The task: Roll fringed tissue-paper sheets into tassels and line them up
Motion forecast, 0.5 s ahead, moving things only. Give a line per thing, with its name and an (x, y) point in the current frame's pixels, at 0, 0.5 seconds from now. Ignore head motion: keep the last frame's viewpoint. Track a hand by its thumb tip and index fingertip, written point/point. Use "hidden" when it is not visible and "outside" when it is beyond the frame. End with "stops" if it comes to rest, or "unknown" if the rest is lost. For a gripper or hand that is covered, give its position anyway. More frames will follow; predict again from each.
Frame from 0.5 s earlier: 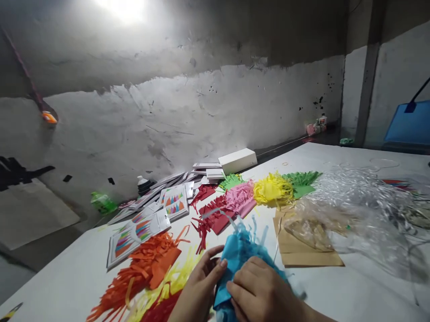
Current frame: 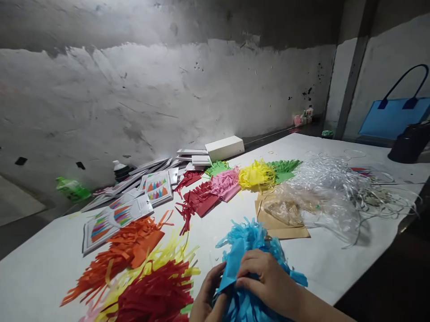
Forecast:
right hand: (235, 281)/(238, 285) (240, 273)/(235, 280)

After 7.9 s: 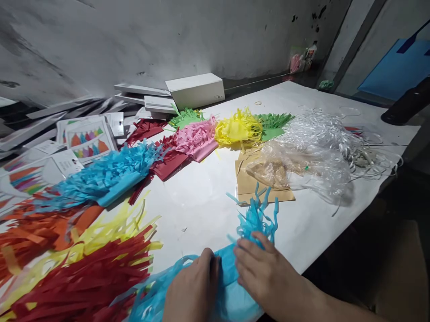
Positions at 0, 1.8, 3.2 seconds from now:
right hand: (238, 270)/(236, 265) (242, 252)/(248, 260) (249, 255)/(252, 265)

